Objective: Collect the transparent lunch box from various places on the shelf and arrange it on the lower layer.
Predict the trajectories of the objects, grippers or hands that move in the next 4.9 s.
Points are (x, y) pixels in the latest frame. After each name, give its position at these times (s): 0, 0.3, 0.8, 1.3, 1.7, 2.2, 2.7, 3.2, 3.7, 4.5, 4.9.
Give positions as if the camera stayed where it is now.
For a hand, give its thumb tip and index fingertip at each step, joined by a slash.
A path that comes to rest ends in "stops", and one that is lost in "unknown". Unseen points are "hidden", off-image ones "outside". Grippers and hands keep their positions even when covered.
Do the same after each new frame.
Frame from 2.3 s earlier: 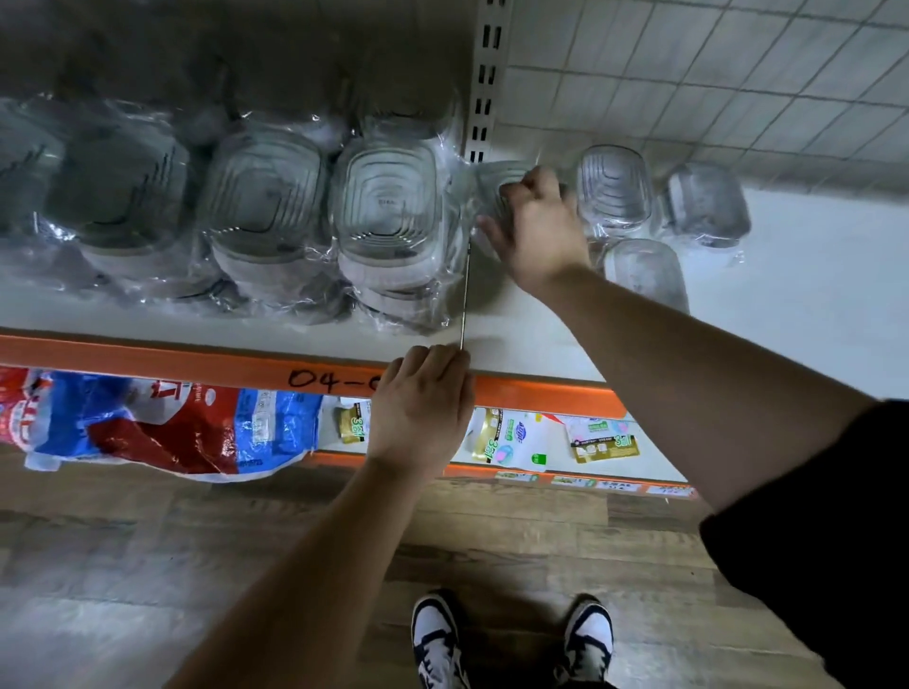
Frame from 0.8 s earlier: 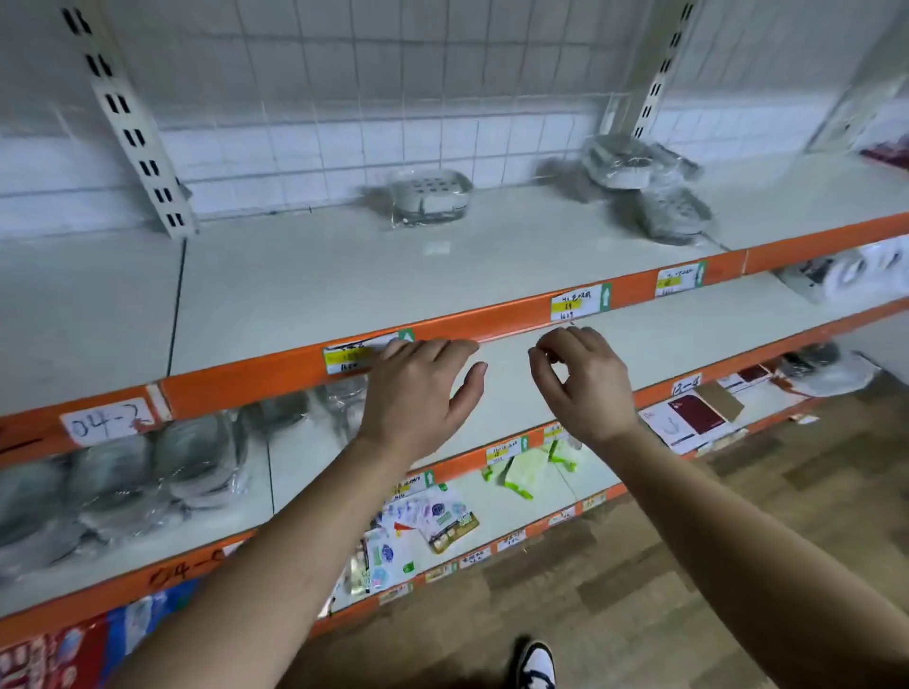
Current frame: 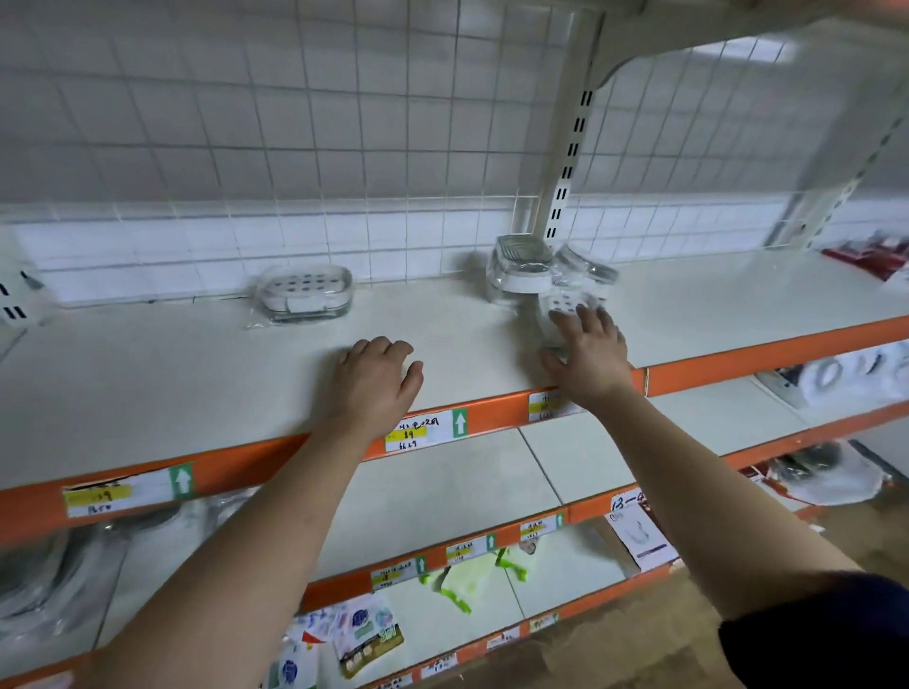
transparent green-tinted lunch box: (568, 313) (560, 317) (517, 309) (477, 324) (457, 332) (452, 328) (462, 325) (463, 325) (464, 325) (376, 400) (255, 623)
transparent green-tinted lunch box: (304, 293) (304, 293) (304, 293) (304, 293) (304, 293) (324, 295) (375, 315) (376, 305) (350, 324) (243, 412) (43, 640)
left hand: (417, 362)/(405, 359) (416, 364)/(404, 363) (412, 360)/(401, 361) (411, 359)/(402, 361) (388, 344)/(384, 339) (338, 333)/(308, 290) (377, 351)/(375, 294) (399, 321)/(385, 294) (339, 332)/(333, 329) (266, 452)/(261, 388) outside/(81, 584)
right hand: (545, 352)/(557, 315) (530, 351)/(558, 325) (510, 321)/(521, 286) (495, 309)/(509, 321) (472, 335)/(477, 329) (447, 351)/(459, 323) (452, 346)/(468, 320) (453, 346)/(468, 321) (450, 346)/(460, 320) (360, 430)/(387, 391) (278, 650)/(317, 571)

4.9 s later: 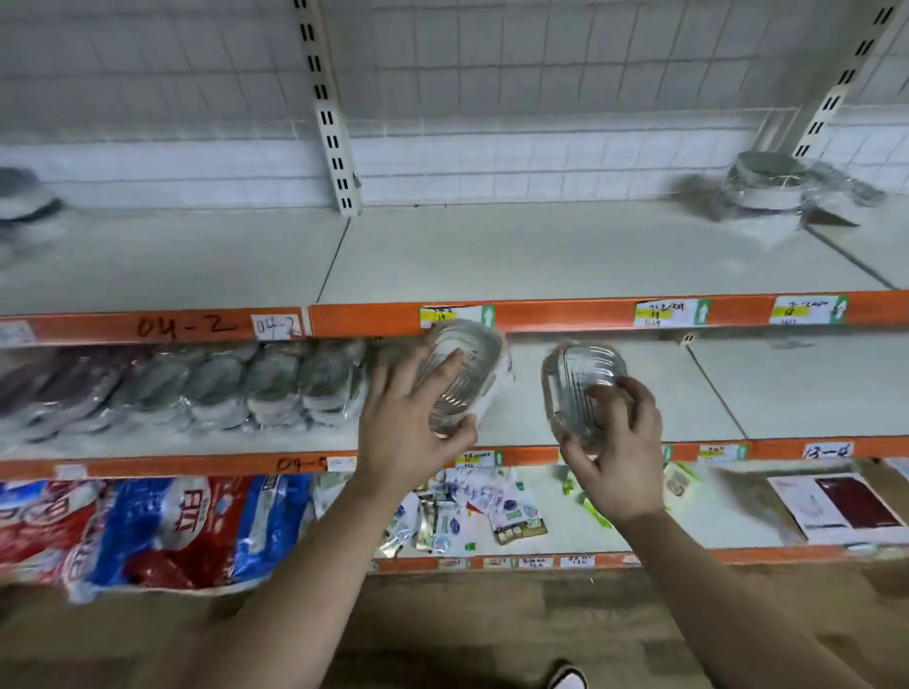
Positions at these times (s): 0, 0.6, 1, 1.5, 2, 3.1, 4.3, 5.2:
transparent green-tinted lunch box: (585, 392) (496, 433) (474, 416) (419, 375) (386, 350) (392, 356) stops
transparent green-tinted lunch box: (459, 372) (398, 424) (398, 397) (395, 406) stops
transparent green-tinted lunch box: (768, 179) (768, 179) (768, 179) (768, 179) (768, 179) (768, 179) (768, 179) (789, 207)
left hand: (470, 415)/(455, 357) (415, 440)/(391, 419) (414, 411)/(391, 394) (398, 449)/(388, 446) (393, 448)/(382, 459) (459, 416)/(450, 424) (712, 261)/(684, 269) (707, 262)/(679, 271)
right hand: (568, 433)/(590, 392) (489, 458)/(503, 436) (473, 433)/(483, 414) (412, 387)/(426, 372) (374, 350)/(392, 343) (517, 432)/(524, 421) (819, 217)/(829, 193) (813, 216)/(805, 203)

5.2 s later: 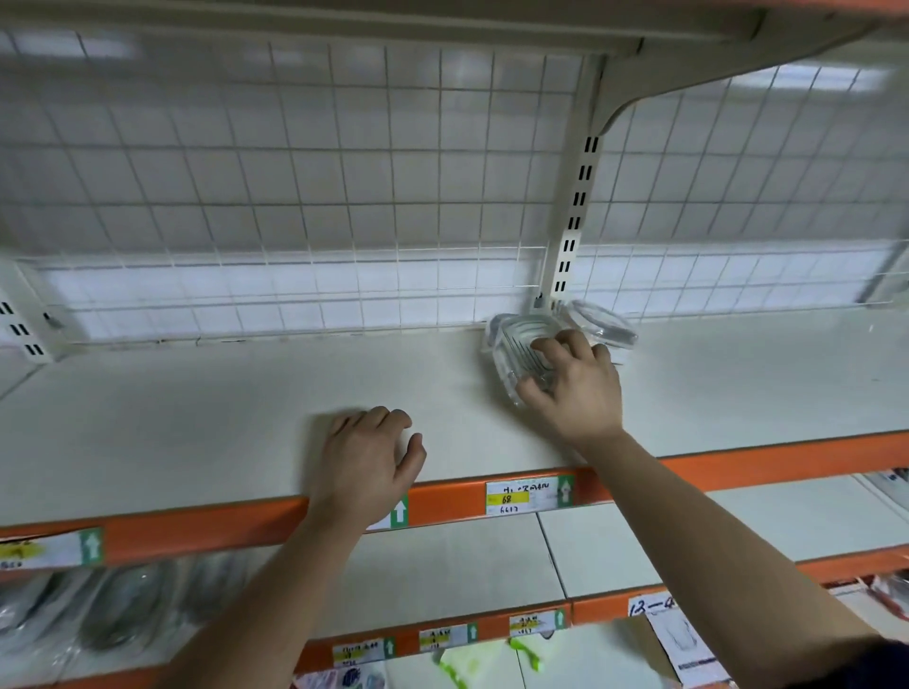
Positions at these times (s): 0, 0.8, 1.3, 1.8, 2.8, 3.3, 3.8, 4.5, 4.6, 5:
transparent green-tinted lunch box: (528, 357) (588, 393) (591, 392) (579, 395) (345, 600) (150, 679) (91, 604) (106, 597) stops
transparent pink-tinted lunch box: (498, 334) (498, 334) (518, 346) (491, 378) (162, 638) outside outside outside outside (218, 527)
left hand: (413, 438)/(402, 440) (508, 361)/(515, 329) (503, 374)/(500, 348) (502, 417)/(475, 387) outside/(132, 636) outside outside outside outside (214, 548)/(200, 527)
right hand: (528, 379)/(536, 355) (583, 405)/(602, 388) (584, 404)/(601, 387) (566, 414)/(590, 396) (280, 672)/(348, 621) outside/(153, 683) (42, 623)/(95, 596) (254, 596)/(266, 574) (299, 605)/(307, 585) (301, 618)/(313, 595)

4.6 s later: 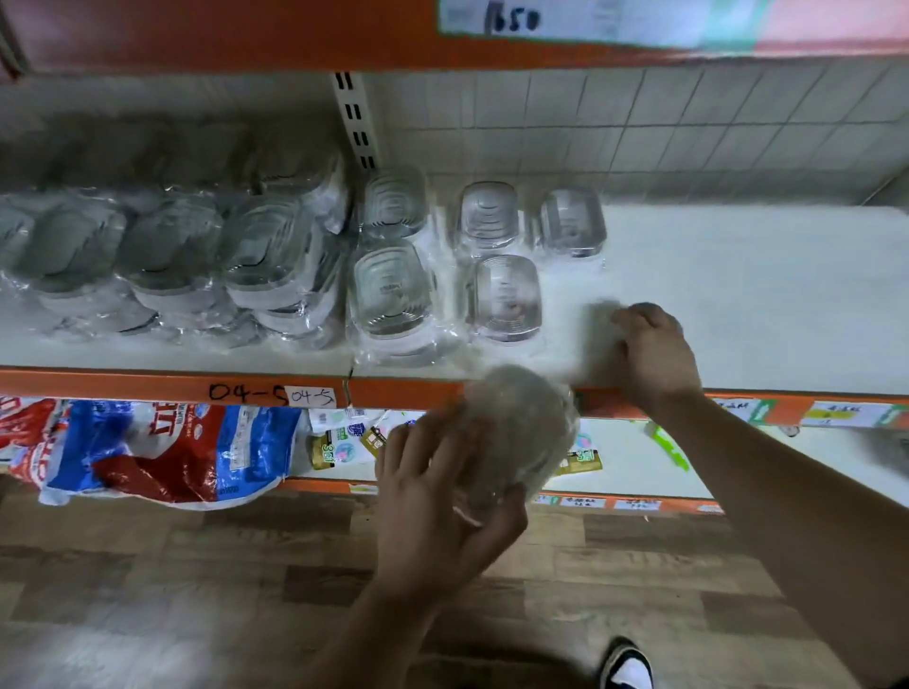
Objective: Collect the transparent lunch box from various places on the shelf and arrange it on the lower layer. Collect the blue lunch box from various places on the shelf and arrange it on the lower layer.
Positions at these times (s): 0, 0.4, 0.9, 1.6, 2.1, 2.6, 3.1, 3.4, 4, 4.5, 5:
transparent pink-tinted lunch box: (514, 438) (530, 223) (513, 192) (499, 211) (499, 211) (499, 211) (499, 211) (499, 211) (499, 211) (499, 211) hidden
left hand: (513, 485)/(485, 417) (540, 245)/(506, 216) (532, 215)/(494, 188) (709, 403)/(664, 360) unknown
right hand: (627, 344)/(620, 324) (632, 360)/(622, 338) (632, 360)/(627, 342) (901, 417)/(851, 397) unknown

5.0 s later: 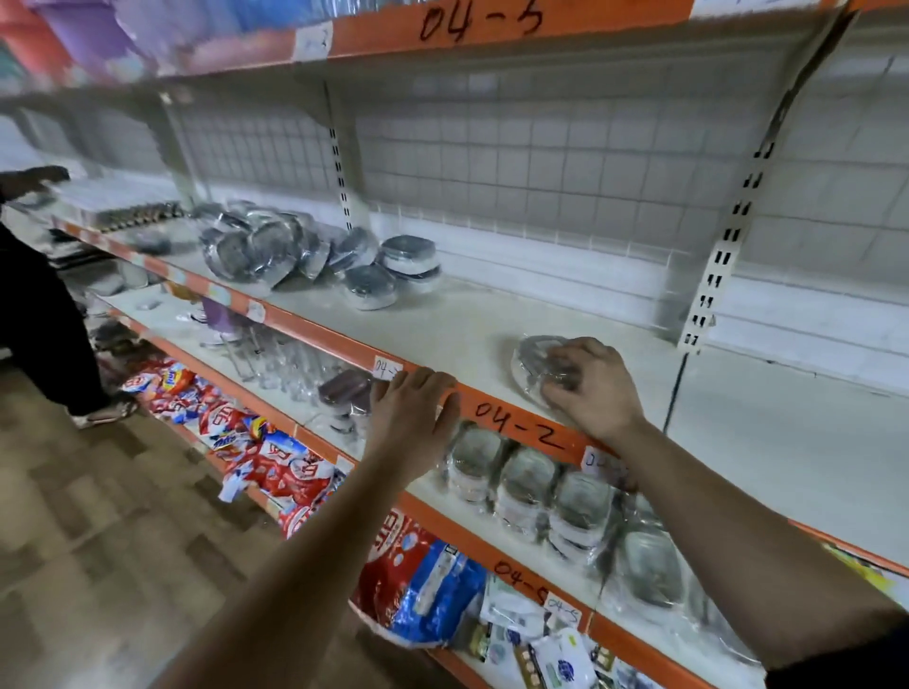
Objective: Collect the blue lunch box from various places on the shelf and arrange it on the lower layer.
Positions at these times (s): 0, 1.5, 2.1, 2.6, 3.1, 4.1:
transparent pink-tinted lunch box: (545, 369) (455, 320) (475, 329) (624, 440) (799, 669) (732, 591)
blue lunch box: (368, 287) (356, 289) (386, 292) (489, 374) (569, 528) (622, 554)
left hand: (455, 391)/(452, 386) (374, 305)/(361, 291) (378, 291)/(388, 280) (486, 393)/(491, 361) (578, 583)/(567, 514) (633, 590)/(629, 552)
right hand: (542, 384)/(547, 358) (433, 328)/(462, 320) (460, 328)/(481, 322) (613, 451)/(633, 436) outside (720, 593)/(736, 601)

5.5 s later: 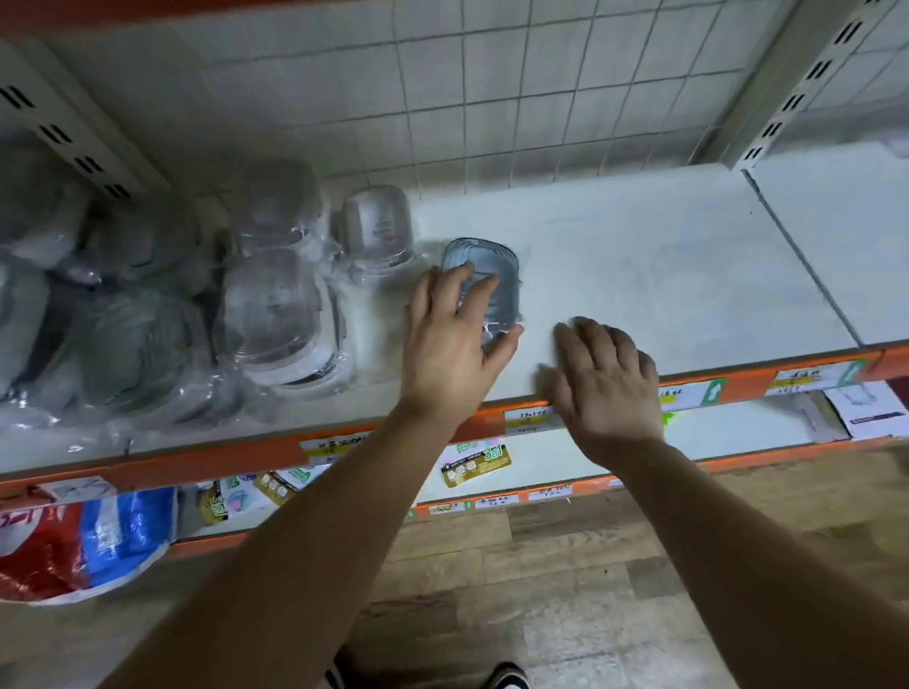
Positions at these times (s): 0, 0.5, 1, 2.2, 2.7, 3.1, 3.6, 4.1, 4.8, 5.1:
blue lunch box: (480, 288) (484, 210) (481, 223) (481, 223) hidden hidden hidden hidden hidden hidden
left hand: (510, 322)/(484, 286) (528, 231)/(492, 197) (464, 379)/(450, 356) unknown
right hand: (553, 371)/(567, 343) (556, 366)/(567, 335) (542, 380)/(549, 364) unknown

